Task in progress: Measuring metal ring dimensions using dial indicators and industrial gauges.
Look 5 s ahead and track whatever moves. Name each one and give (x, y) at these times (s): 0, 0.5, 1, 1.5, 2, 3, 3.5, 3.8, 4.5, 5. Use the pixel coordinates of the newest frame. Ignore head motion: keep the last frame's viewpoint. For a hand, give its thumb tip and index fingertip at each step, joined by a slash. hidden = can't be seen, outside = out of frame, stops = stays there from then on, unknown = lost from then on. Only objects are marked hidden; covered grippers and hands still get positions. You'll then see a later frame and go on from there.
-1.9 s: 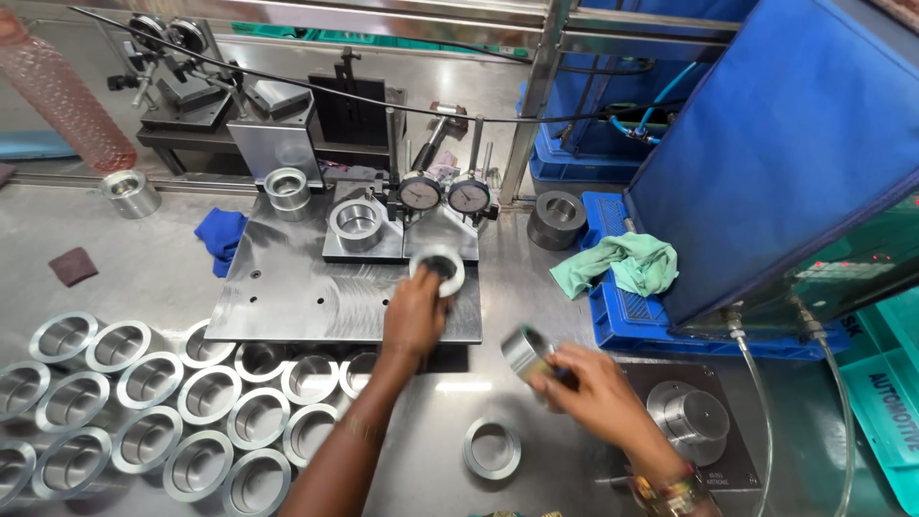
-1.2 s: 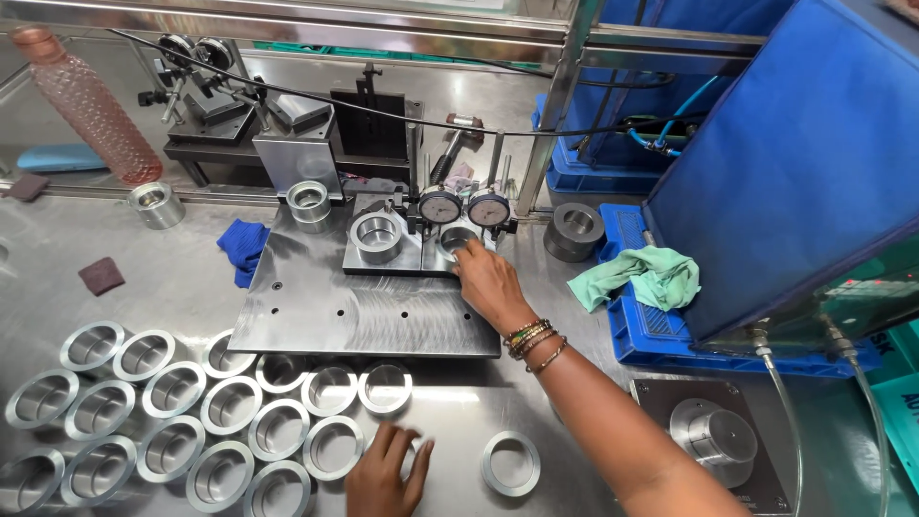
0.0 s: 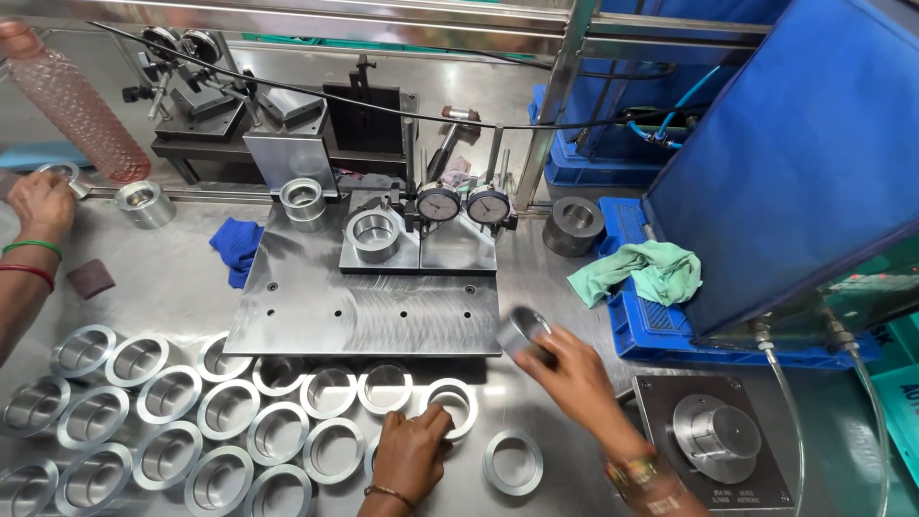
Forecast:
machined steel ring: (524, 333) (457, 246) (458, 238) (460, 333) (448, 469) (448, 466) (453, 467) (456, 468) stops
machined steel ring: (513, 462) (513, 462) (513, 462) (519, 435) (460, 263) (508, 395) (517, 448) stops
machined steel ring: hidden hidden hidden hidden hidden hidden hidden hidden (870, 308) outside
left hand: (439, 444)/(441, 436) (444, 420)/(427, 412) (464, 289)/(453, 260) (464, 374)/(460, 353) (449, 488)/(430, 487) (469, 497)/(439, 455) (455, 462)/(445, 434) (592, 450)/(583, 441) (682, 414)/(672, 409) (694, 405)/(681, 398)
right hand: (517, 359)/(532, 352) (447, 276)/(457, 268) (490, 344)/(493, 335) (522, 475)/(522, 456) (452, 297)/(463, 284) (503, 430)/(519, 420) (579, 484)/(580, 467) outside (857, 315)/(881, 299) outside

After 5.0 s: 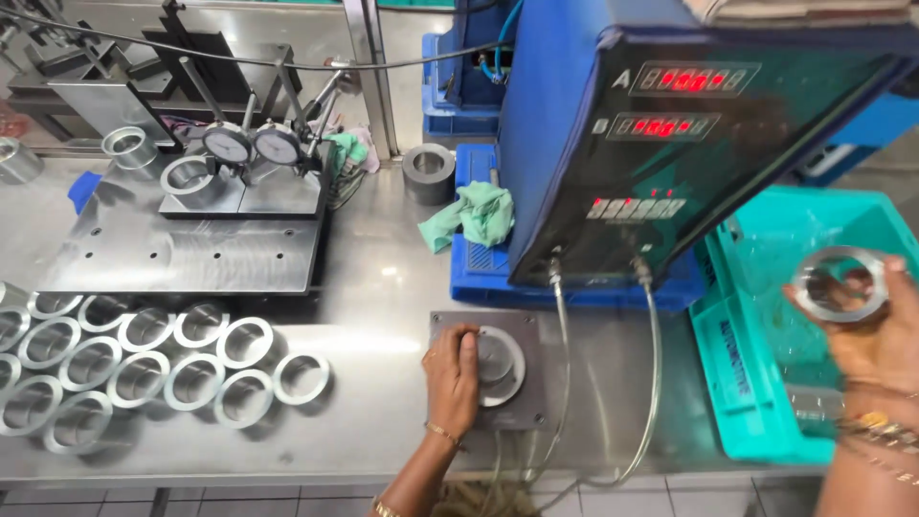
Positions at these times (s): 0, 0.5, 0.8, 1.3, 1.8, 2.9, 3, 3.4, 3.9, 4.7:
machined steel ring: (840, 284) (468, 349) (466, 358) (495, 357) (503, 355) (397, 291) (300, 243) (252, 202) (258, 184) (272, 166)
machined steel ring: hidden hidden hidden hidden hidden hidden hidden (509, 349) (519, 346) (517, 367)
left hand: (470, 337)/(473, 332) (444, 340)/(461, 322) (445, 340)/(465, 325) (502, 390)/(483, 331) (503, 399)/(489, 336) (442, 309)/(387, 261) (357, 253)/(301, 228) (299, 213)/(243, 197) (297, 206)/(242, 185) (303, 191)/(271, 173)
right hand: (879, 269)/(860, 270) (462, 364)/(485, 357) (462, 373)/(480, 351) (778, 252)/(785, 258) (741, 227)/(734, 230) unknown

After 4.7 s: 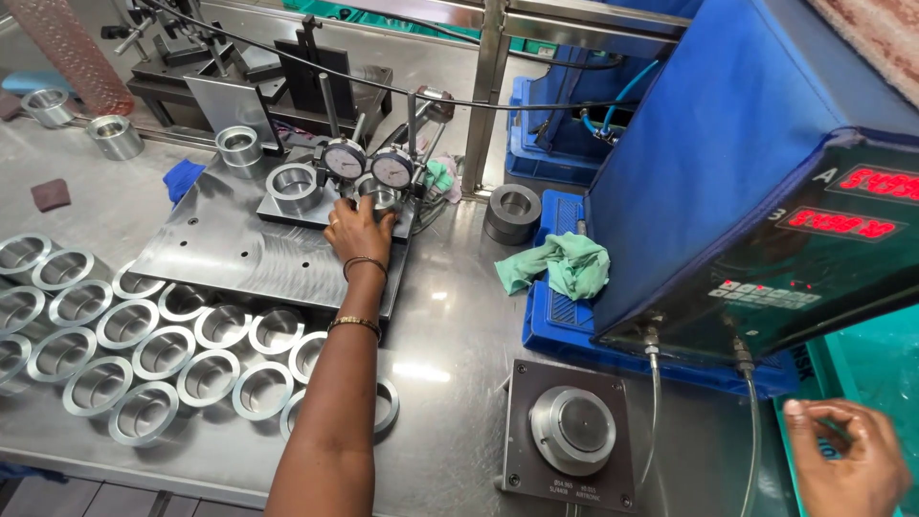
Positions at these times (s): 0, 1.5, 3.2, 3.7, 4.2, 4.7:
machined steel ring: (376, 192) (378, 346) stops
machined steel ring: (577, 427) (558, 434) (368, 204) (406, 295) (411, 385) (404, 386)
machined steel ring: hidden outside (575, 431) (575, 431) (575, 431) (589, 435)
left hand: (391, 217)/(366, 197) (575, 488)/(573, 398) (384, 229)/(344, 207) (437, 324)/(403, 293) (477, 426)/(452, 388) (559, 480)/(584, 400)
right hand: (795, 411)/(806, 426) outside unknown

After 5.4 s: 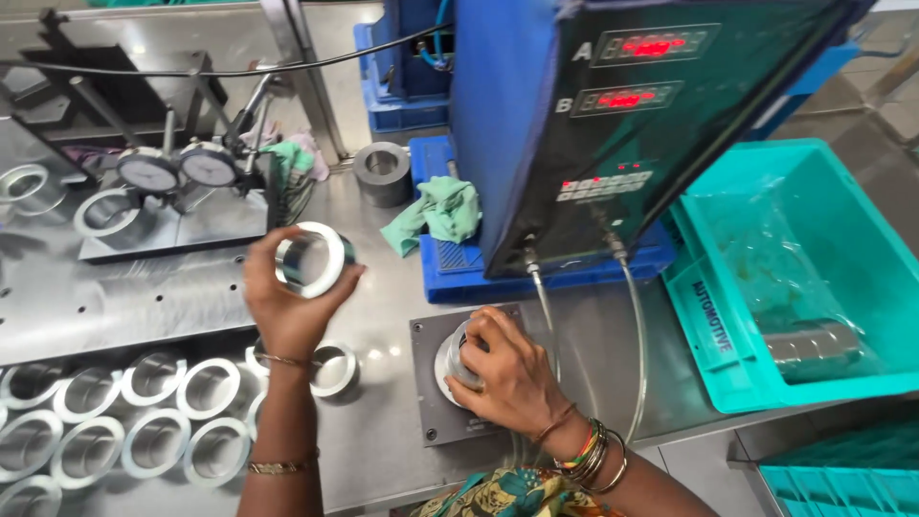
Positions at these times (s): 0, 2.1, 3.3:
machined steel ring: (309, 260) (324, 312) (303, 330)
machined steel ring: (468, 355) (473, 365) (279, 248)
machined steel ring: hidden (790, 328) (457, 359)
left hand: (360, 269)/(300, 234) (386, 328)/(359, 310) (315, 256)/(250, 233)
right hand: (453, 381)/(474, 365) (827, 322)/(808, 325) (440, 385)/(464, 368)

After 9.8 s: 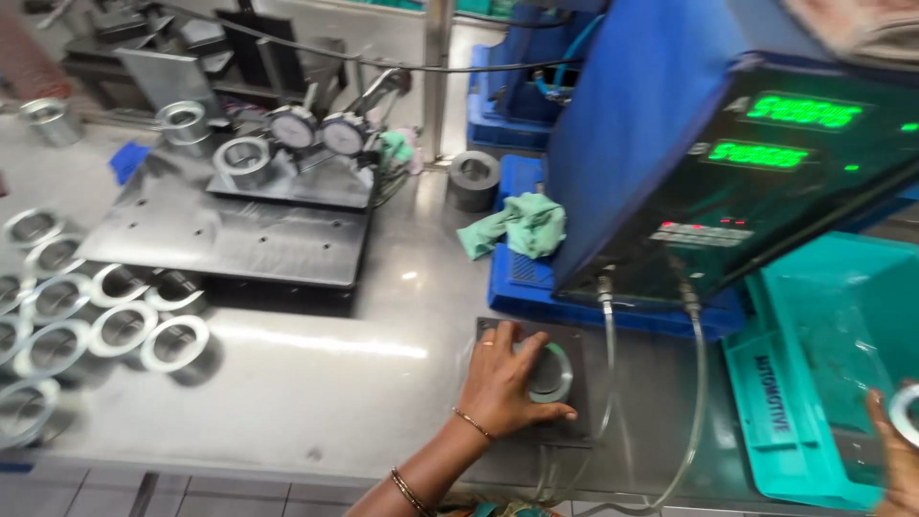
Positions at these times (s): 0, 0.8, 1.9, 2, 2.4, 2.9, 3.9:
machined steel ring: (543, 372) (499, 316) (321, 177) (321, 176) (316, 170) (268, 378) (217, 391)
machined steel ring: hidden (556, 374) (542, 385) (542, 385) (542, 385) (542, 385) (536, 401)
left hand: (566, 417)/(541, 338) (518, 351)/(482, 282) (346, 203)/(304, 180) (345, 202)/(303, 179) (347, 194)/(311, 183) (314, 388)/(272, 403) (551, 441)/(552, 372)

